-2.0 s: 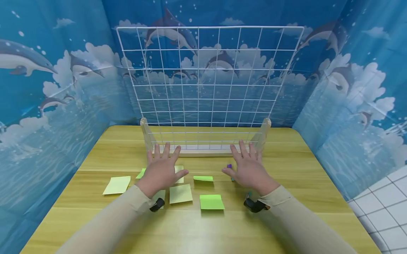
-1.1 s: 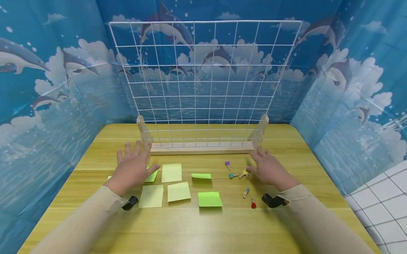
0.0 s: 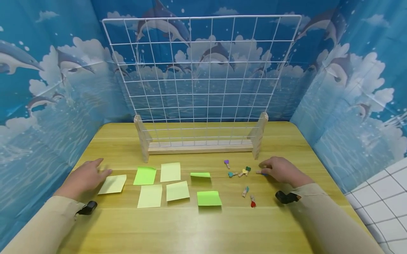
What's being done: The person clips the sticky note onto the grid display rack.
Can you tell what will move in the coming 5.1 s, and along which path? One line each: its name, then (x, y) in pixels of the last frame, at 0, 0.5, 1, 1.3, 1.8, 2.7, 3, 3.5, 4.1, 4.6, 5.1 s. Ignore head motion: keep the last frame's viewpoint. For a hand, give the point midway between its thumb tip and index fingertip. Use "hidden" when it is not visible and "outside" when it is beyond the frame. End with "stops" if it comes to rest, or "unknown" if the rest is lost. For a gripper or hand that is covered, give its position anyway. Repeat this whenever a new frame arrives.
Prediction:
pale yellow sticky note: (113, 185) (113, 185) (113, 185) (113, 185) (111, 187) (111, 184) (111, 184) (111, 185) (109, 176) (119, 155) (137, 130)
left hand: (114, 166) (109, 172) (109, 174) (111, 173) (114, 174) (113, 174) (113, 174) (114, 174) (114, 162) (120, 142) (135, 120)

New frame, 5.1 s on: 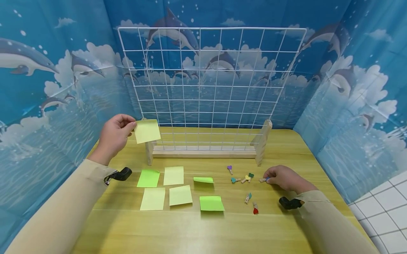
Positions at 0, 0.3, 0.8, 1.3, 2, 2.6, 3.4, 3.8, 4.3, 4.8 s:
pale yellow sticky note: (148, 131) (156, 122) (163, 114) (166, 112) stops
small wooden clip with blue decoration: (264, 181) (264, 180) (264, 180) (264, 180) (261, 177) (229, 150) (193, 116) (182, 104) (174, 99) (172, 100)
left hand: (142, 122) (151, 112) (158, 101) (161, 98) (163, 99) stops
right hand: (272, 181) (272, 181) (273, 181) (273, 181) (269, 179) (236, 149) (202, 116) (190, 103) (181, 96) (179, 97)

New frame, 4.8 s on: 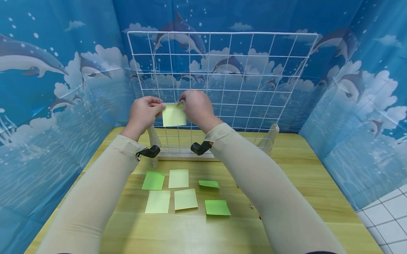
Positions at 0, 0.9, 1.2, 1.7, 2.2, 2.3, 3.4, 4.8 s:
left hand: (171, 103) (170, 103) (170, 104) (170, 104) (171, 104) (171, 104) (171, 102) (160, 125)
right hand: (187, 99) (185, 99) (185, 97) (183, 98) (185, 97) (185, 97) (205, 112) (244, 136)

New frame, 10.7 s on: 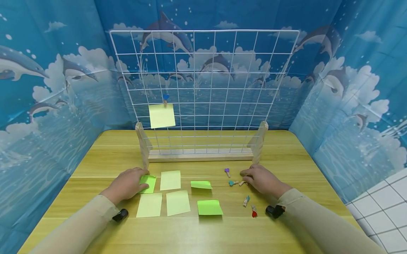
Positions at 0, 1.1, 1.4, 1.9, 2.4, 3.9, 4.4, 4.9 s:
bright green sticky note: (148, 184) (144, 185) (144, 185) (143, 185) (141, 181) (168, 152) (178, 135) (184, 123)
left hand: (155, 179) (147, 179) (147, 180) (144, 177) (143, 171) (167, 141) (178, 124) (183, 113)
right hand: (248, 176) (253, 180) (254, 182) (255, 183) (258, 184) stops

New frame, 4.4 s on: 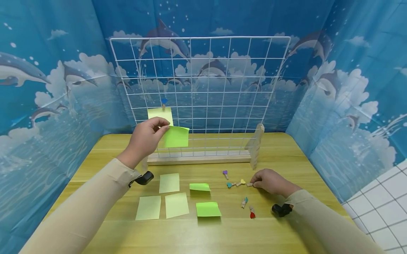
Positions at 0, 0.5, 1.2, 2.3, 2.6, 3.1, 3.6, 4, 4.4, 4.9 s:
bright green sticky note: (176, 137) (182, 126) (185, 120) stops
small wooden clip with dark green decoration: (251, 185) (250, 185) (251, 185) (250, 185) (250, 185) (250, 185) (250, 185) (250, 185) (252, 180) (239, 164)
left hand: (176, 127) (181, 116) (182, 108) stops
right hand: (258, 185) (258, 185) (259, 185) (259, 185) (259, 185) (258, 185) (258, 185) (259, 185) (260, 181) (247, 164)

